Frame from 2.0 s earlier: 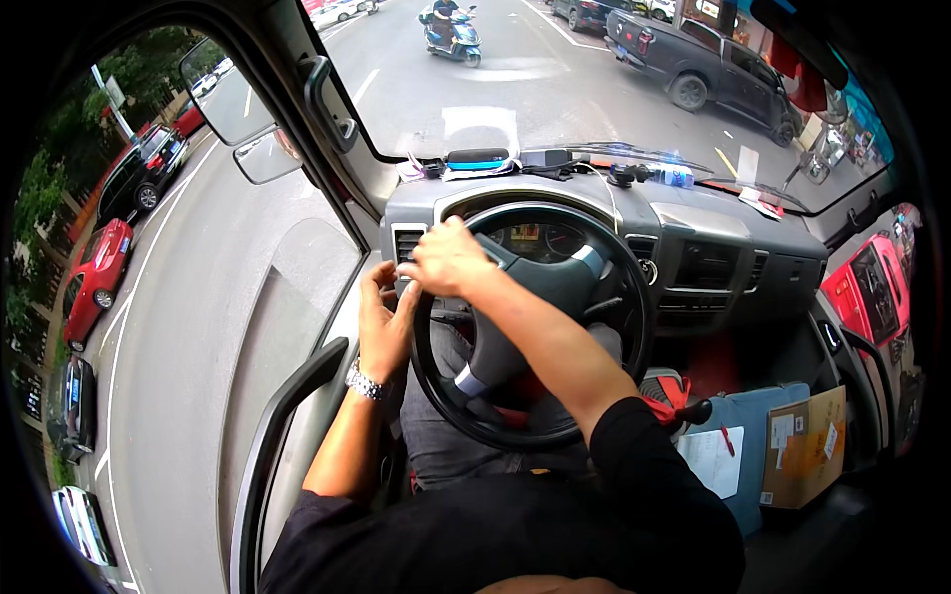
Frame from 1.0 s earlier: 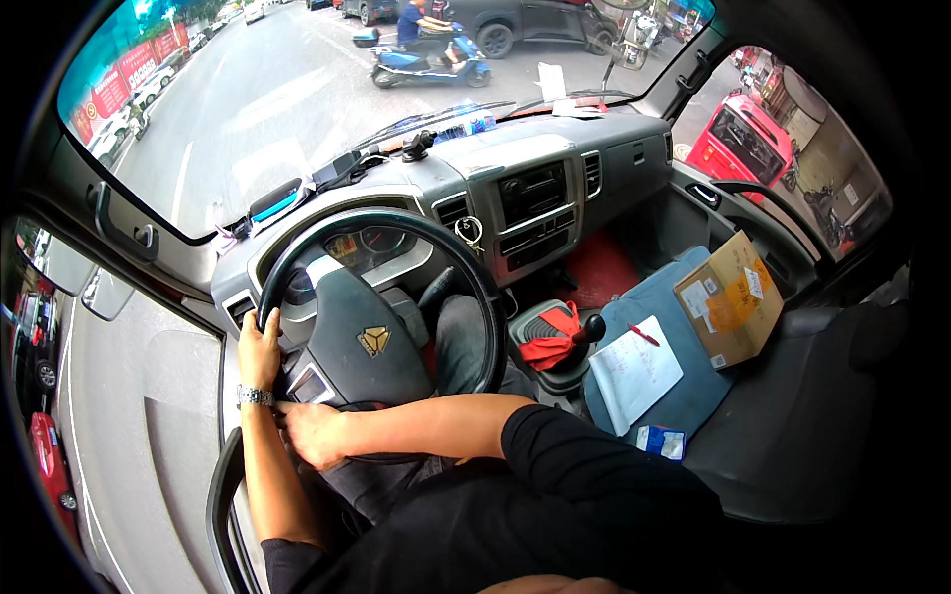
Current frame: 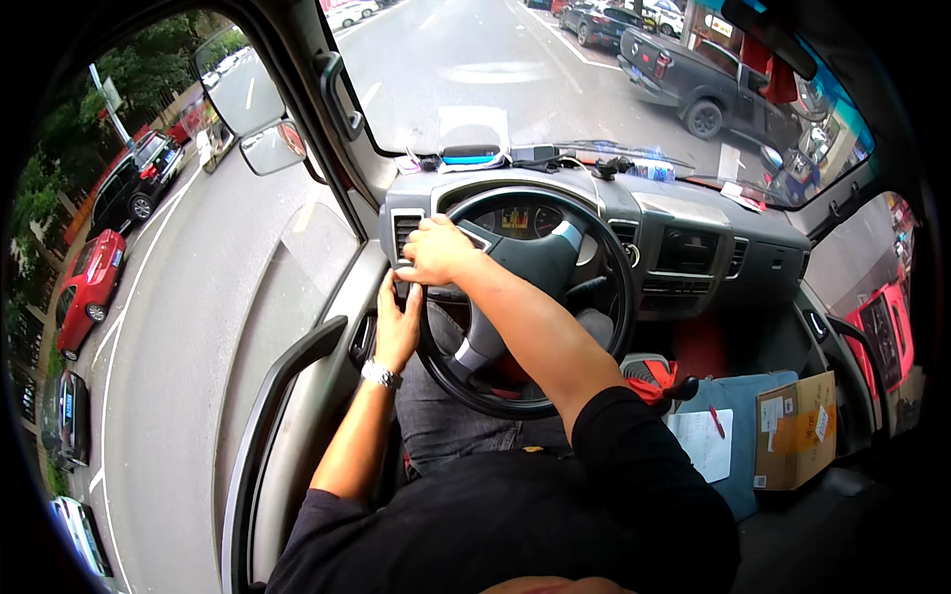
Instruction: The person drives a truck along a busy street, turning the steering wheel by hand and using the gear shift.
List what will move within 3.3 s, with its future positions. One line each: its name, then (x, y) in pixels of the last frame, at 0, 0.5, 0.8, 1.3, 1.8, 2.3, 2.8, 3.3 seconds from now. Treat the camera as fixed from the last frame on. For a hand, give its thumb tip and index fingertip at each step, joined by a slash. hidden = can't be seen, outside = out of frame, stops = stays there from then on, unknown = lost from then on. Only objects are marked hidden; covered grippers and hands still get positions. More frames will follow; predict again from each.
gear shift lever with black knob: (682, 391) (682, 391) (682, 391) (682, 391) (682, 391) (682, 391) (682, 391) (700, 378)
left hand: (419, 292)/(392, 274) (459, 350)/(404, 319) (466, 353)/(409, 323) (463, 353)/(408, 320) (469, 363)/(416, 330) (435, 276)/(409, 243) (468, 219)/(452, 203) (475, 221)/(458, 212)
right hand: (402, 278)/(418, 259) (511, 199)/(530, 193) (578, 209)/(588, 208) (631, 281)/(628, 283) (615, 363)/(614, 367) (623, 330)/(638, 318) (625, 330)/(633, 319) (694, 361)/(703, 357)

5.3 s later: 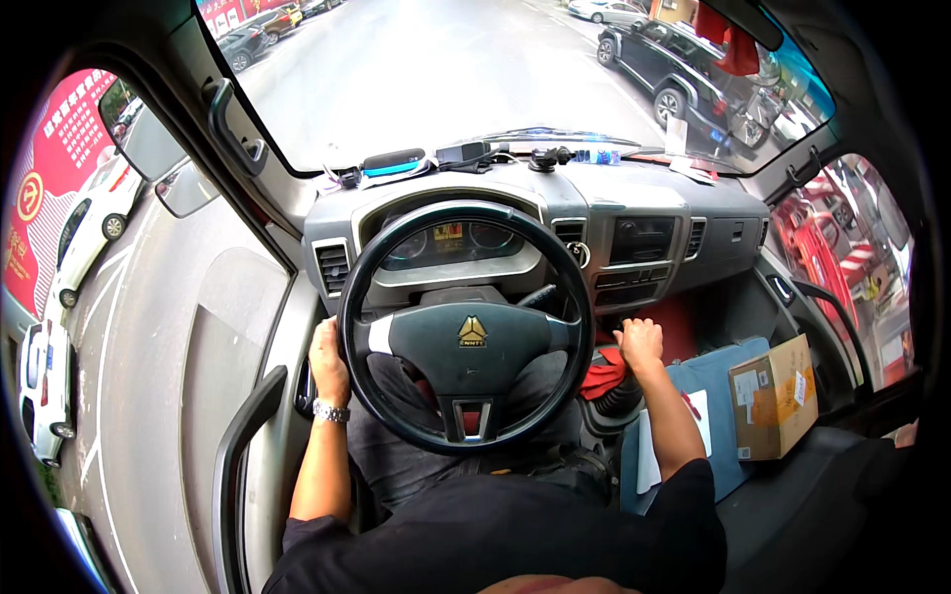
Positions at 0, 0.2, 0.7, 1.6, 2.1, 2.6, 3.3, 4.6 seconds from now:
left hand: (323, 322)/(341, 318) (331, 315)/(335, 315) (362, 337)/(363, 334) (394, 400)/(385, 393) (384, 418)/(379, 411) (352, 389)/(355, 398) (372, 395)/(372, 407) (398, 241)/(376, 234)
right hand: (616, 333)/(628, 328) (580, 328)/(586, 325) (555, 313)/(546, 328) (519, 379)/(529, 368) (533, 402)/(527, 396) (568, 363)/(560, 356) (563, 381)/(554, 374) (559, 272)/(576, 237)

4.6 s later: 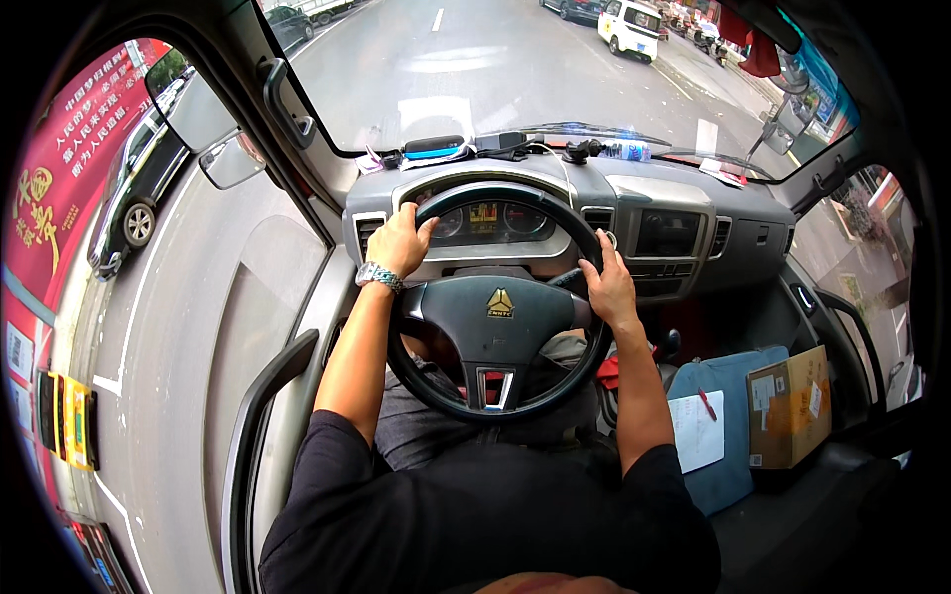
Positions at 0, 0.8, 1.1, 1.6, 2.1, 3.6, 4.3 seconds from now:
left hand: (434, 220)/(413, 213) (417, 229)/(403, 213) (422, 231)/(406, 214) (420, 233)/(406, 218) (418, 235)/(403, 218) (409, 245)/(394, 227) (417, 230)/(406, 212)
right hand: (584, 261)/(602, 230) (661, 296)/(670, 272) (663, 265)/(662, 262) (584, 259)/(602, 226) (585, 257)/(601, 224) (581, 250)/(590, 217) (586, 264)/(599, 232)

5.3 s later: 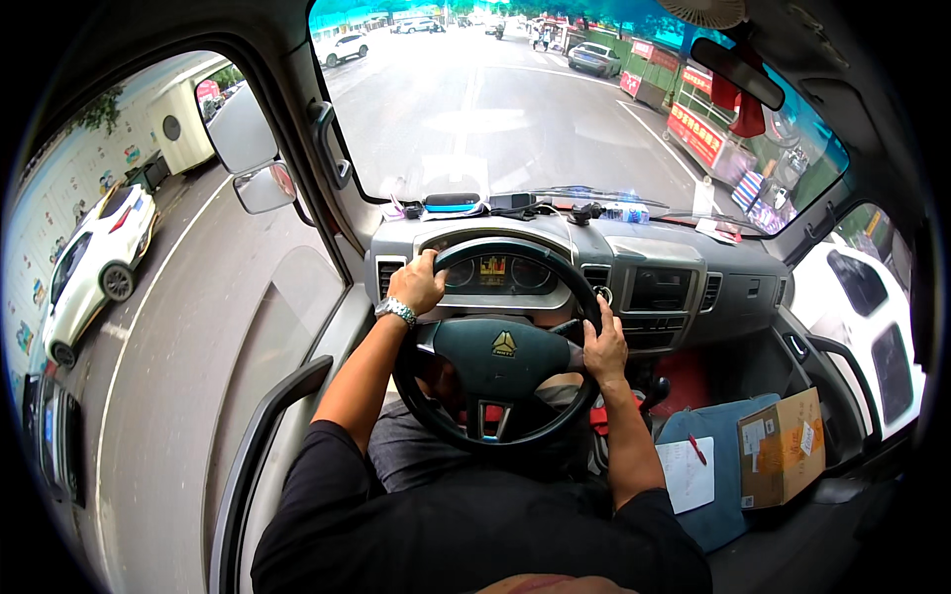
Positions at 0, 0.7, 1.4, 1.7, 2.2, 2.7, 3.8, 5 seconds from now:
left hand: (443, 272)/(433, 255) (446, 272)/(436, 255) (446, 272)/(437, 256) (447, 272)/(437, 255) (447, 272)/(437, 256) (445, 272)/(434, 257) (435, 277)/(423, 263) (403, 353)/(411, 334)

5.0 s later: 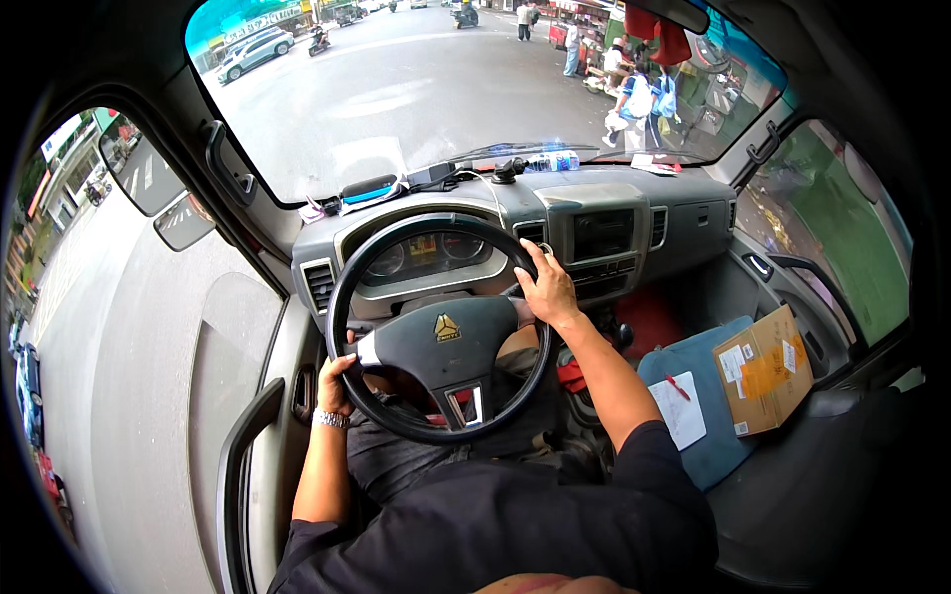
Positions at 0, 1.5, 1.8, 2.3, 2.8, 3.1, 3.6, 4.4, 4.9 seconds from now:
black steering wheel: (443, 327) (443, 328) (439, 329) (445, 330) (448, 333) (449, 335) (450, 337) (454, 346) (452, 351)
left hand: (348, 357)/(353, 334) (355, 379)/(349, 374) (335, 342)/(319, 340) (350, 257)/(332, 253) (429, 217)/(410, 222) (505, 229)/(489, 229) (569, 402)/(557, 392) (376, 344)/(361, 302) (363, 304)/(340, 283)
right hand: (519, 271)/(525, 239) (541, 361)/(555, 339) (548, 316)/(569, 288) (491, 231)/(504, 208) (539, 296)/(541, 293) (536, 378)/(533, 376) (494, 389)/(481, 380) (539, 386)/(547, 374) (527, 413)/(528, 411)

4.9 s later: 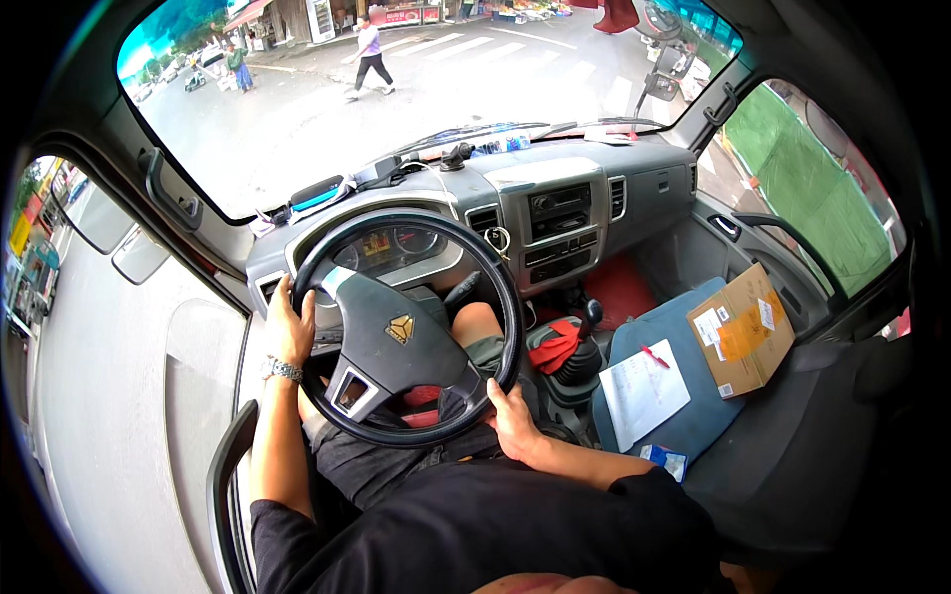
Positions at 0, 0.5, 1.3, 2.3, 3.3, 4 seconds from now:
left hand: (311, 293)/(286, 274) (295, 311)/(285, 302) (335, 396)/(317, 387) (308, 301)/(305, 304) (370, 407)/(367, 403) (313, 290)/(307, 288)
right hand: (490, 382)/(492, 380) (491, 373)/(490, 371) (498, 383)/(487, 384) (514, 292)/(511, 284) (508, 371)/(505, 369) (477, 248)/(489, 227)

